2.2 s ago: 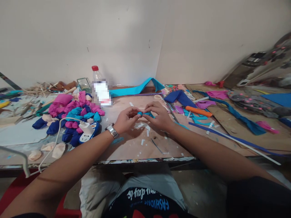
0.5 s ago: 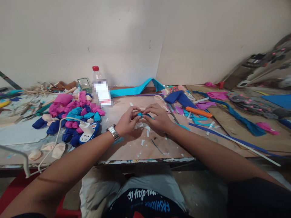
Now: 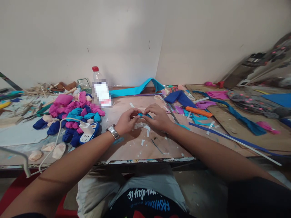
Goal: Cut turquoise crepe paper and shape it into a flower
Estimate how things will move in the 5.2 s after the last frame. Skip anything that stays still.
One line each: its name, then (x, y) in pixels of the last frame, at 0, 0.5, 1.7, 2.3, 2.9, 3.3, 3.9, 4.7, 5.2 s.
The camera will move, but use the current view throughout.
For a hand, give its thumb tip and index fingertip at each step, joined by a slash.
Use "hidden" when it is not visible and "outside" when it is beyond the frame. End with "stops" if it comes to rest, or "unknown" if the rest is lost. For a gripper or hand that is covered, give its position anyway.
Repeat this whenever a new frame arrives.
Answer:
left hand: (141, 116)/(142, 113) (143, 117)/(141, 113) (141, 114)/(140, 111) (141, 114)/(141, 116) (143, 117)/(143, 107) (143, 116)/(142, 104) (141, 113)/(140, 108) stops
right hand: (142, 116)/(144, 116) (142, 117)/(144, 116) (142, 117)/(143, 116) (142, 116)/(144, 117) (141, 118)/(144, 116) (141, 118)/(139, 114) (143, 115)/(143, 112) stops

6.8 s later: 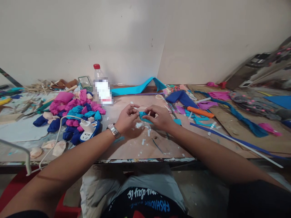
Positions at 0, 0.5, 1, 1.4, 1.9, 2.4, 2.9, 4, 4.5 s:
left hand: (140, 113)/(139, 107) (139, 113)/(139, 108) (143, 116)/(142, 110) (143, 119)/(144, 109) (144, 117)/(144, 110) (143, 113)/(143, 111) stops

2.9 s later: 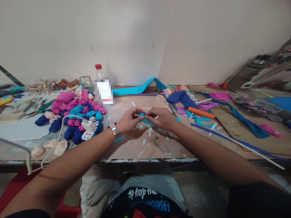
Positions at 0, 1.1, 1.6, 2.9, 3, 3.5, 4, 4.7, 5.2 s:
right hand: (145, 117)/(147, 118) (146, 116)/(147, 118) (145, 116)/(147, 117) (146, 116)/(146, 115) (146, 116)/(146, 115) (145, 116)/(146, 116) (145, 116)/(147, 116) (145, 116)/(147, 114) (145, 118)/(142, 113)

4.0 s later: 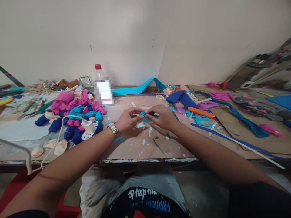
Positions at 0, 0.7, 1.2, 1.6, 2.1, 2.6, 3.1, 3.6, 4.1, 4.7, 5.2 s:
left hand: (144, 117)/(144, 112) (144, 114)/(146, 111) (145, 114)/(144, 111) (142, 110)/(142, 114) (143, 113)/(141, 115) stops
right hand: (145, 116)/(147, 116) (145, 115)/(147, 114) (145, 117)/(142, 113) (147, 115)/(144, 110) (148, 111)/(147, 108) (144, 117)/(141, 112) (144, 117)/(143, 110) (144, 117)/(145, 113) stops

